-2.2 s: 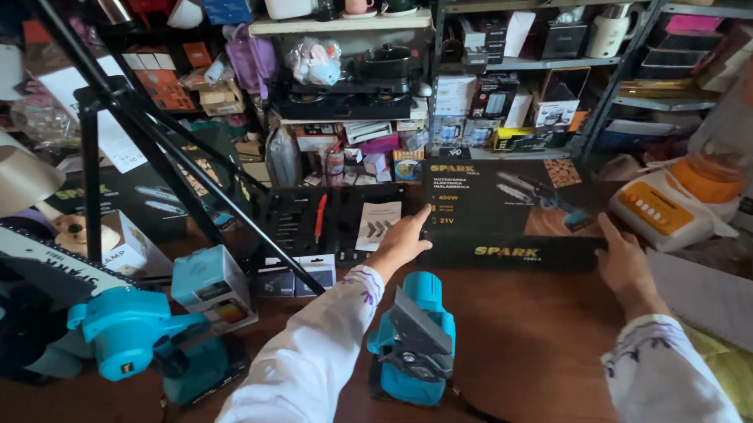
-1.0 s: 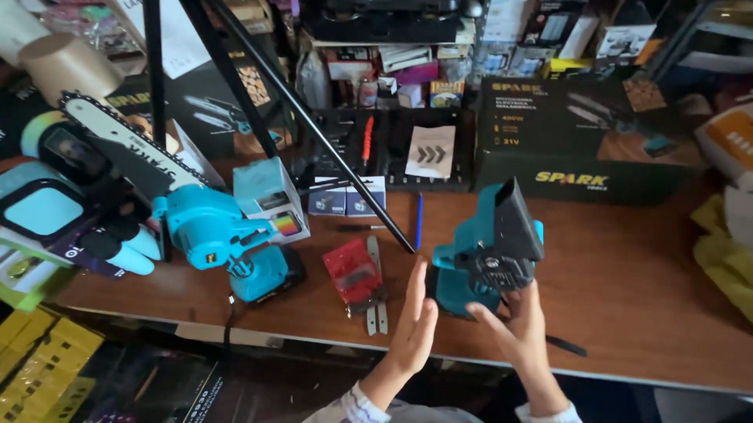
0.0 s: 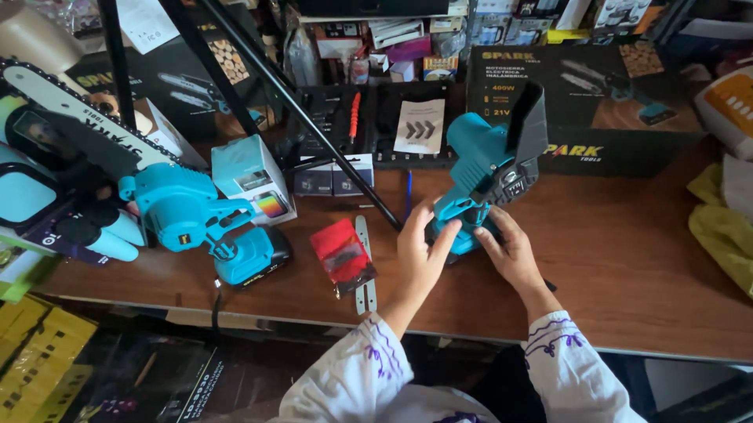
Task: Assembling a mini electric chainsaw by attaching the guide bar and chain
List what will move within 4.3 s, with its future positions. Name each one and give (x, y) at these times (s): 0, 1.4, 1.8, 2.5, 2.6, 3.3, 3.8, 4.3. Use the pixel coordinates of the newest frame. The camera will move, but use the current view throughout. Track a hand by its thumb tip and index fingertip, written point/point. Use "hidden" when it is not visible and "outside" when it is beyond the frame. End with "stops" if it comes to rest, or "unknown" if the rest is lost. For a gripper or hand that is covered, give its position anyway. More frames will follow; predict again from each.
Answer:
left hand: (465, 221)/(444, 196) (460, 214)/(450, 190) (461, 212)/(452, 192) (507, 227)/(486, 173) (504, 238)/(492, 176) (496, 238)/(487, 179) (469, 202)/(468, 188) (481, 210)/(475, 187)
right hand: (475, 229)/(479, 206) (467, 202)/(481, 207) (468, 200)/(491, 214) (477, 196)/(490, 203) (476, 194)/(489, 199) (461, 206)/(469, 195) (466, 217)/(574, 154) (486, 200)/(564, 143)

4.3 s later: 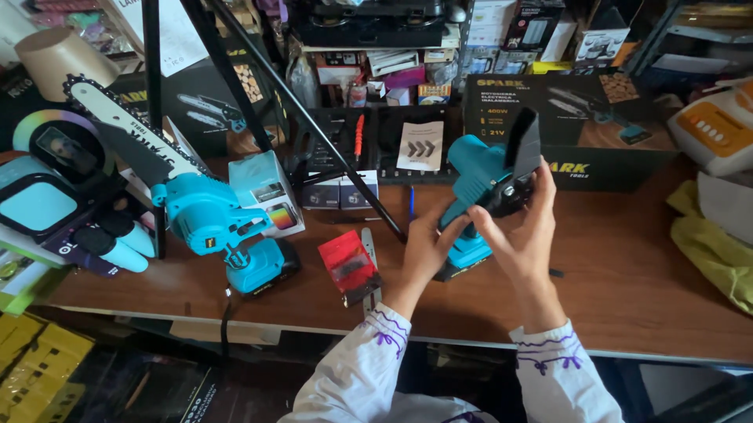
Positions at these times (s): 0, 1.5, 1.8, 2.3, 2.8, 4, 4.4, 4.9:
teal mini chainsaw body with black guard: (485, 190) (482, 190) (481, 183) (481, 179) stops
black chainsaw side cover: (511, 195) (506, 194) (497, 190) (495, 191) stops
small metal nut: hidden (515, 192) (508, 188) (504, 185) (504, 185) (503, 184) (500, 185) (507, 184)
left hand: (471, 220)/(465, 200) (471, 209)/(461, 175) (465, 200)/(456, 167) stops
right hand: (475, 209)/(542, 158) (511, 199)/(525, 191) (502, 193)/(516, 187) (503, 190)/(514, 182) (503, 189)/(515, 190) (504, 189)/(511, 183) (498, 193)/(505, 183) (502, 185)/(514, 187)

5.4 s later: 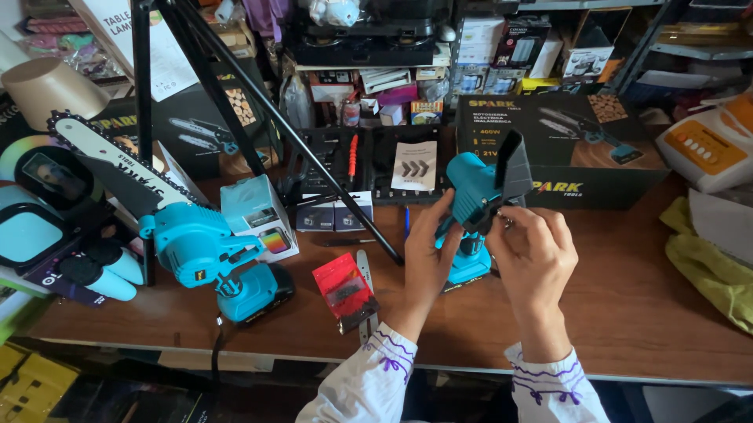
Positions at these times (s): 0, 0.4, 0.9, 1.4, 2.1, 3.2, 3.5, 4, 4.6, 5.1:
black chainsaw side cover: (487, 215) (502, 218) (500, 215) (505, 212) (506, 217) (563, 261) (558, 263) stops
small metal nut: (497, 215) (539, 231) hidden hidden hidden (521, 261) stops
left hand: (461, 224)/(450, 191) (464, 224)/(452, 189) (460, 224)/(446, 190) (481, 238)/(473, 210) (460, 230)/(464, 204) (463, 231)/(466, 204) (464, 232)/(468, 204) (506, 225)/(491, 193) (503, 204)/(496, 186) (503, 210)/(489, 191)
right hand: (505, 217)/(506, 210) (538, 237)/(548, 231) (521, 262)/(526, 257) (515, 264)/(524, 255) (466, 229)/(541, 193) (540, 269)/(587, 247) (530, 270)/(575, 252) (535, 267)/(566, 250) stops

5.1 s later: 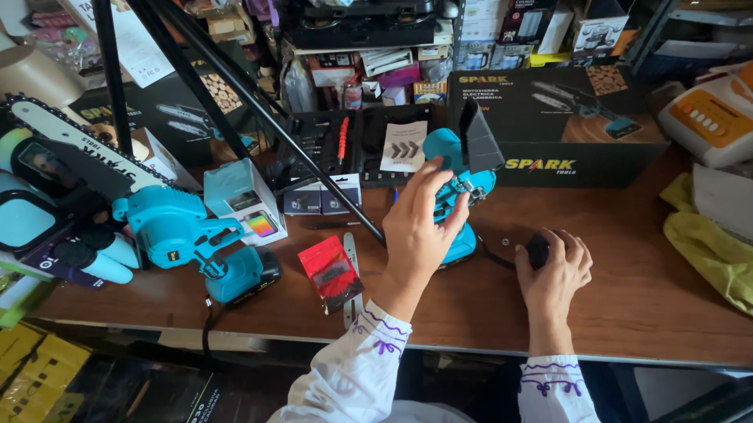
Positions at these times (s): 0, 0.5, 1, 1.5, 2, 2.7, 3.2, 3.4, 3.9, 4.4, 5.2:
silver SPARK guide bar: (353, 280) (353, 280) (353, 280) (353, 280) (353, 280) (353, 280) (353, 280) (353, 280) (352, 279) (388, 301) (380, 222)
red packet with saw chain: (331, 273) (331, 273) (331, 273) (331, 273) (331, 273) (331, 273) (331, 273) (316, 267) (326, 272) (320, 266) (314, 269)
left hand: (466, 190)/(449, 171) (465, 191)/(453, 174) (463, 190)/(452, 175) (465, 193)/(452, 173) (462, 188)/(452, 171) (457, 202)/(448, 175) (319, 259)/(321, 250) (336, 283)/(336, 272) (329, 293)/(335, 280) (342, 292)/(342, 280) (408, 232)/(409, 232)
right hand: (519, 251)/(545, 233) (519, 252)/(545, 234) (518, 252)/(545, 234) (517, 253)/(544, 233) (518, 254)/(544, 234) (518, 255)/(544, 235) (521, 251)/(536, 236) (479, 285)/(483, 271) (355, 351)/(346, 325) (405, 360)/(392, 348) (466, 264)/(469, 243)

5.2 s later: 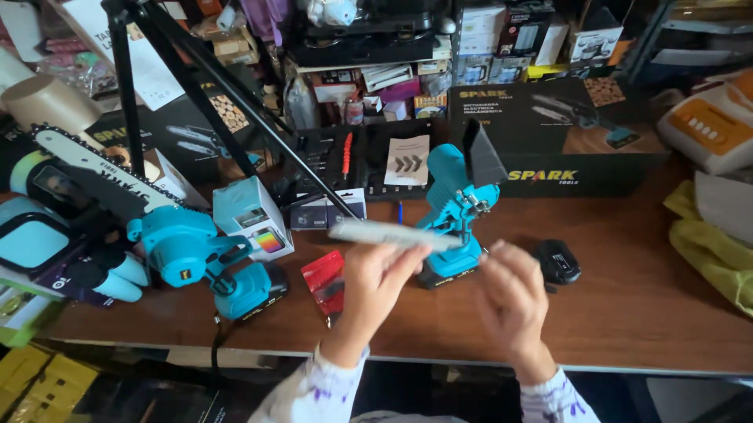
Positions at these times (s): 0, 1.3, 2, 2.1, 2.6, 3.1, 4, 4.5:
silver SPARK guide bar: (394, 237) (455, 165) (453, 165) (454, 164) (449, 165) (447, 166) (435, 191) (408, 275)
left hand: (424, 248)/(425, 248) (475, 196)/(465, 190) (473, 197)/(459, 190) (474, 195)/(460, 189) (470, 197)/(456, 181) (470, 197)/(455, 183) (463, 202)/(453, 171) (418, 301)/(414, 301)
right hand: (481, 279)/(484, 258) (485, 227)/(497, 207) (481, 229)/(495, 204) (481, 229)/(495, 205) (479, 227)/(490, 204) (478, 226)/(488, 202) (483, 233)/(503, 208) (502, 269)/(531, 240)

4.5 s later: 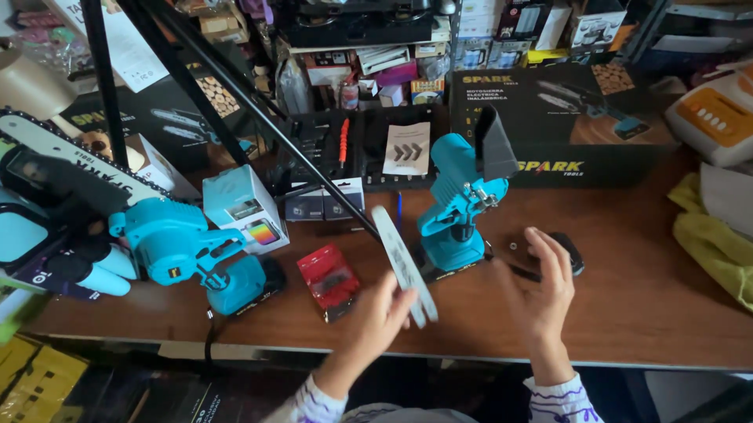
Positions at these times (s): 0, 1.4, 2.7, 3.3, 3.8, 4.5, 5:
teal mini chainsaw body with black guard: (459, 194) (467, 194) (497, 184) (497, 182) (471, 182) stops
black chainsaw side cover: (567, 253) (567, 253) (567, 253) (570, 243) (544, 242) stops
silver SPARK guide bar: (405, 266) (418, 301) stops
thin black-handled screwdriver: (341, 230) hidden hidden hidden hidden (358, 228) (348, 231)
left hand: (414, 293)/(411, 292) (482, 220)/(456, 143) (514, 205)/(499, 150) (511, 209)/(502, 139) (401, 188)/(390, 161) (347, 240)/(352, 230) (320, 244)/(335, 224)
right hand: (500, 260)/(530, 231) (457, 231)/(464, 183) (517, 221)/(525, 182) (560, 248)/(558, 234) (567, 243)/(565, 235) (581, 242)/(576, 232) (582, 236)/(574, 234)

